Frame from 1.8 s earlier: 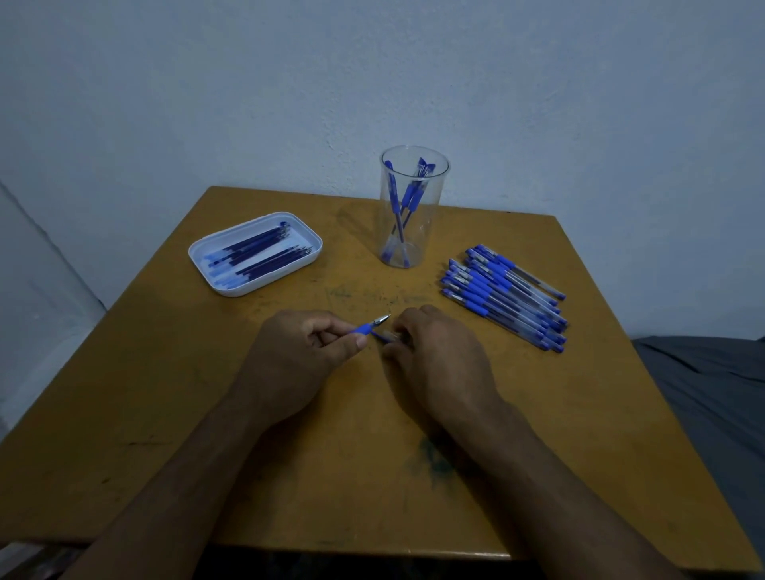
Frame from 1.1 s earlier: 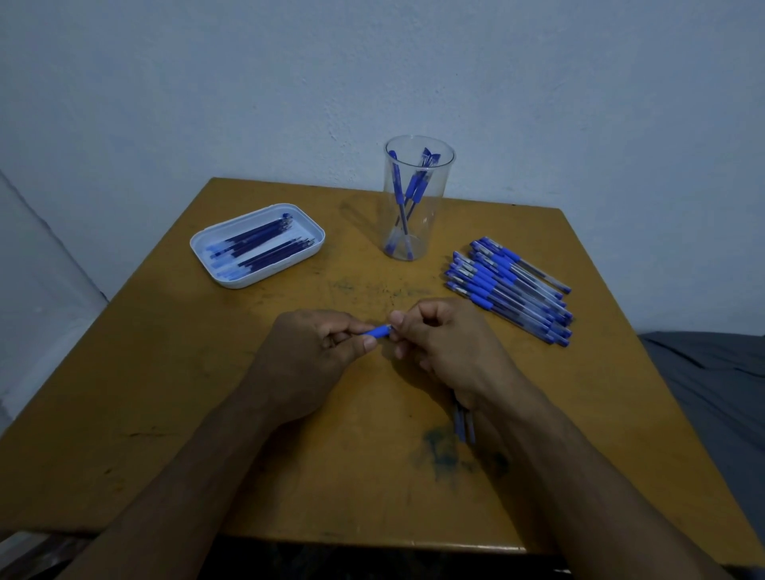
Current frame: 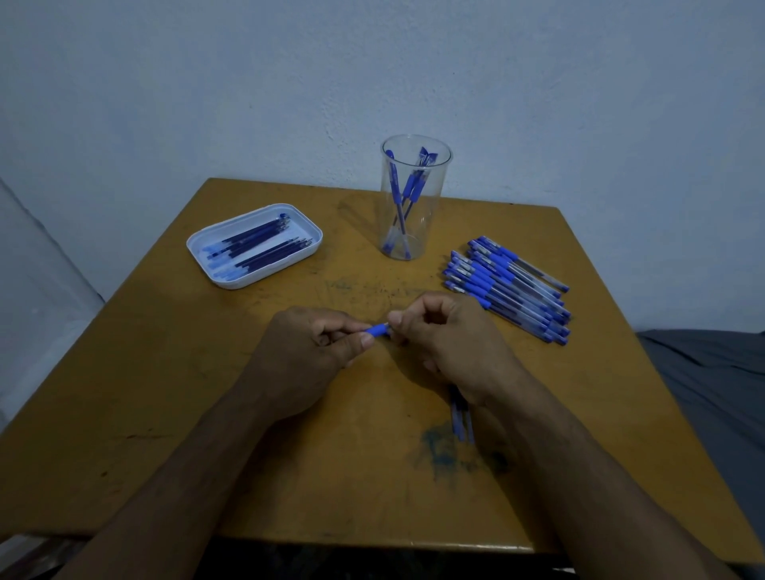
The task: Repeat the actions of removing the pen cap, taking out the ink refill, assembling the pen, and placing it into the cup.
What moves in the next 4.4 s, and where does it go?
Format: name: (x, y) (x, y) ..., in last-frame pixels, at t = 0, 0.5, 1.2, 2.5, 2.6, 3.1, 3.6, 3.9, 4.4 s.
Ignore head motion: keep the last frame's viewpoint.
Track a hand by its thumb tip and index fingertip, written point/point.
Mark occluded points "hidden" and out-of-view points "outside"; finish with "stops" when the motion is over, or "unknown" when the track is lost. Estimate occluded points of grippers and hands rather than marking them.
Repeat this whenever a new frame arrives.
blue grip pen: (371, 332) (369, 329) (357, 304) (362, 323) (358, 320) (362, 321) (365, 323) (365, 322) (244, 249)
metal pen tip: (393, 325) (398, 317) hidden (386, 352) stops
blue ink refill: hidden hidden (377, 287) (444, 300) (459, 318) (477, 371) (467, 387) (467, 387) hidden
left hand: (367, 337)/(373, 325) (366, 334)/(374, 323) (352, 307)/(355, 303) (353, 325)/(357, 329) (348, 322)/(352, 325) (352, 324)/(355, 327) (355, 325)/(358, 326) (356, 323)/(357, 325) (241, 253)/(248, 260)
right hand: (395, 312)/(401, 331) (394, 325)/(393, 311) (381, 331)/(390, 333) (488, 264)/(472, 269) (472, 282)/(461, 291) (470, 338)/(466, 350) (464, 345)/(455, 349) (452, 345)/(458, 355) (339, 308)/(344, 287)

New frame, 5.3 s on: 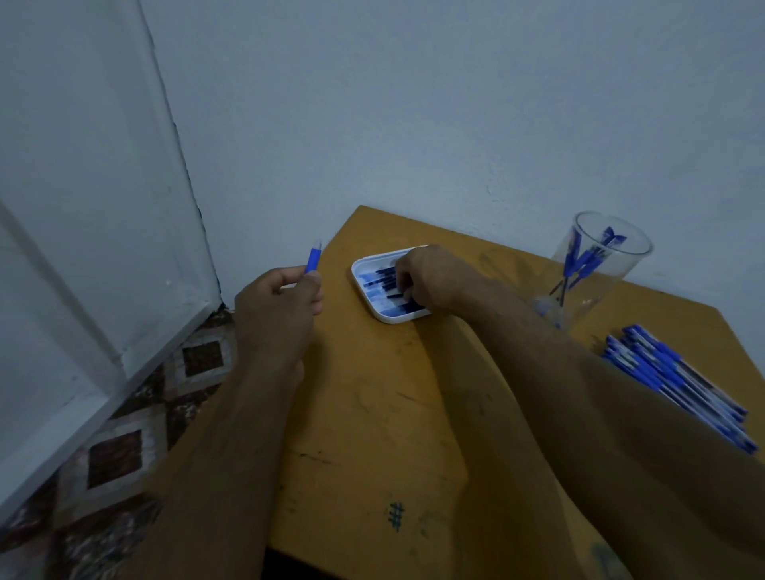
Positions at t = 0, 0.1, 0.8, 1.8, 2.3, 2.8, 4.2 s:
blue grip pen: (312, 262) (316, 263) (460, 292) (568, 392) (571, 398) (543, 374) (563, 401)
metal pen tip: (544, 434) (544, 434) (544, 434) (544, 434) (544, 434) (546, 429) (596, 396)
blue ink refill: (404, 299) (404, 300) (541, 276) (697, 368) (666, 372) (570, 359) hidden
left hand: (308, 265)/(308, 264) (311, 265)/(311, 264) (455, 301)/(455, 298) (562, 399)/(564, 391) (563, 404)/(570, 395) (535, 381)/(539, 375) (554, 412)/(566, 399)
right hand: (411, 288)/(401, 285) (411, 288)/(403, 285) (520, 285)/(512, 297) (698, 355)/(653, 365) (665, 363)/(638, 380) (555, 438)/(540, 418) (621, 387)/(605, 382)

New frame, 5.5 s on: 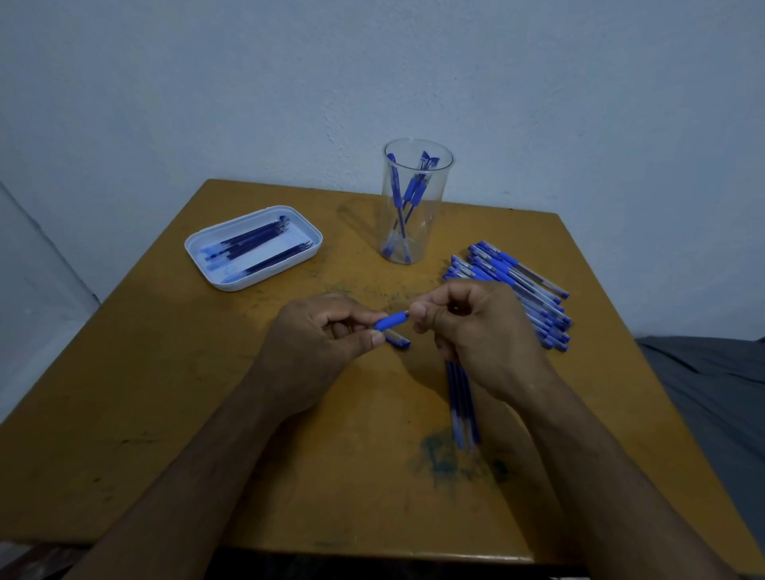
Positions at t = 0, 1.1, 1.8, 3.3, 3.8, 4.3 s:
blue grip pen: (385, 323) (373, 302) (385, 311) (451, 166) (425, 159) (421, 204)
blue pen cap: (396, 340) (427, 291) (429, 291) (541, 56) (449, 76) hidden
metal pen tip: (411, 312) (398, 284) (414, 298) hidden hidden hidden
left hand: (378, 338)/(386, 314) (368, 317)/(370, 298) (377, 323)/(381, 300) (367, 315)/(362, 284) stops
right hand: (416, 301)/(416, 310) (436, 284)/(446, 263) (438, 289)/(441, 276) (479, 129)/(507, 86) (436, 119)/(443, 96) (430, 155)/(421, 170)

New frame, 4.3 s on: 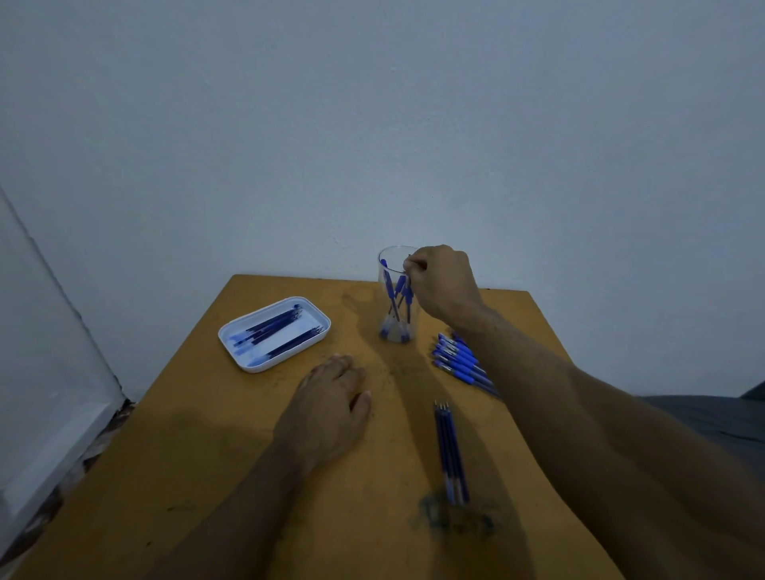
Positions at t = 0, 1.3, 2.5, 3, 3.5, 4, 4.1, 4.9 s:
blue grip pen: hidden (481, 378) (387, 407) (383, 413) (365, 402) (361, 394) (366, 403) (374, 412)
blue pen cap: hidden (442, 360) (409, 395) (406, 402) (414, 389) (388, 406) stops
metal pen tip: hidden hidden hidden hidden (382, 389) (378, 381) (385, 391) (396, 403)
left hand: (369, 386)/(364, 360) (369, 387)/(364, 361) (387, 407)/(388, 408) (375, 414)/(386, 413) (360, 399)/(372, 394) (359, 398)/(362, 394) (366, 410)/(368, 401) (378, 420)/(381, 406)
right hand: (414, 261)/(408, 271) (446, 360)/(449, 363) (399, 395)/(396, 387) (399, 401)/(397, 398) (409, 381)/(408, 380) (387, 403)/(383, 394) (390, 401)/(386, 396) (393, 400)/(396, 399)

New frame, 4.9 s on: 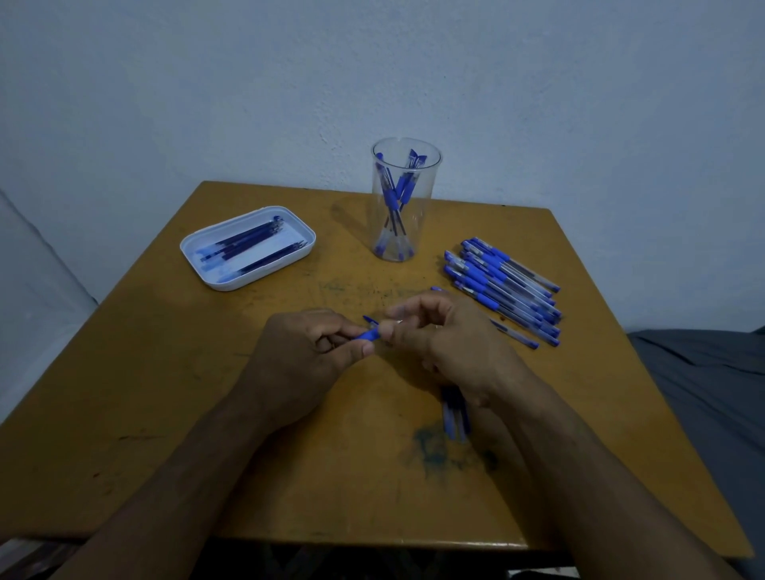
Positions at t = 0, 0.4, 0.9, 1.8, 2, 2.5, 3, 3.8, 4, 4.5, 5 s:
blue grip pen: (363, 337) (361, 337) (364, 332) (365, 320) (369, 319) (358, 323) (361, 325) (363, 328) (364, 327) (352, 311) (148, 250)
metal pen tip: (390, 326) (392, 324) (389, 320) (385, 354) stops
blue ink refill: hidden hidden hidden (390, 303) (396, 301) (468, 349) (475, 386) (458, 371) (458, 371) (461, 387) (461, 387)
left hand: (368, 346)/(372, 330) (369, 345)/(373, 330) (367, 341)/(371, 327) (363, 330)/(363, 322) (367, 329)/(365, 323) (359, 327)/(354, 329) (359, 331)/(355, 334) (362, 332)/(358, 334) (362, 332)/(360, 336) (351, 315)/(346, 319) (150, 253)/(154, 265)
right hand: (386, 323)/(390, 323) (379, 328)/(384, 317) (395, 310)/(395, 317) (390, 306)/(386, 322) (395, 304)/(386, 312) (469, 300)/(466, 302) (475, 339)/(470, 343) (423, 362)/(458, 322) (426, 362)/(445, 323) (423, 351)/(435, 316) (273, 261)/(271, 258)

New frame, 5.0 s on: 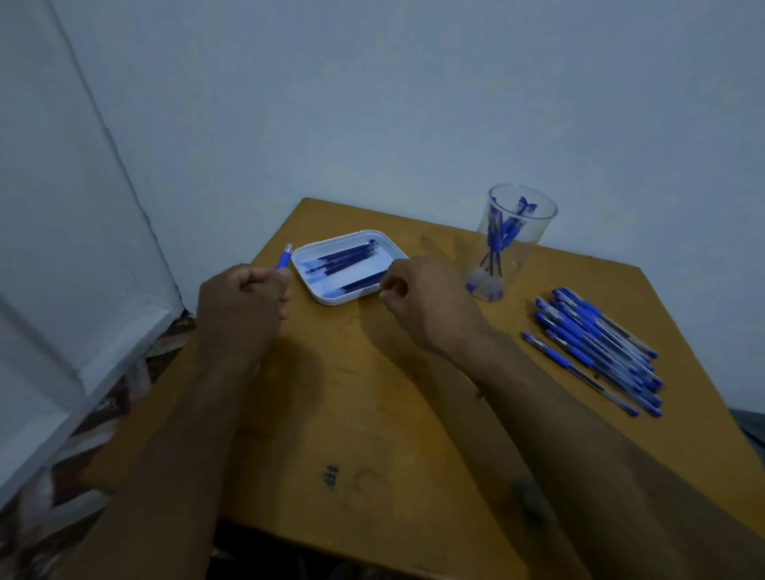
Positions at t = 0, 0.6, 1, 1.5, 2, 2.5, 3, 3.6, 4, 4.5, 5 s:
blue grip pen: (282, 262) (258, 258) (299, 258) (433, 308) (478, 345) (485, 351) (483, 346) (469, 338) (477, 352) stops
metal pen tip: (478, 395) (478, 395) (478, 395) (478, 395) (478, 395) (478, 395) (478, 395) (504, 358) (522, 332) (505, 346) (510, 341)
blue ink refill: hidden (351, 283) (355, 270) (491, 275) (580, 311) (580, 319) (519, 331) (491, 326) (504, 340) hidden hidden
left hand: (284, 265)/(284, 276) (256, 262)/(256, 262) (297, 263)/(294, 263) (429, 315)/(435, 311) (473, 354)/(480, 346) (479, 360)/(488, 350) (477, 356)/(487, 346) (461, 346)/(465, 342) (468, 360)/(472, 354) (474, 364)/(478, 357) (474, 361)/(479, 354)
right hand: (385, 287)/(381, 283) (355, 277)/(347, 274) (367, 268)/(350, 251) (478, 287)/(470, 291) (558, 312)/(544, 320) (555, 321)/(539, 327) (513, 339)/(506, 334) (489, 369)/(484, 369) (529, 336)/(524, 328) (514, 344)/(511, 349) (522, 323)/(516, 366)

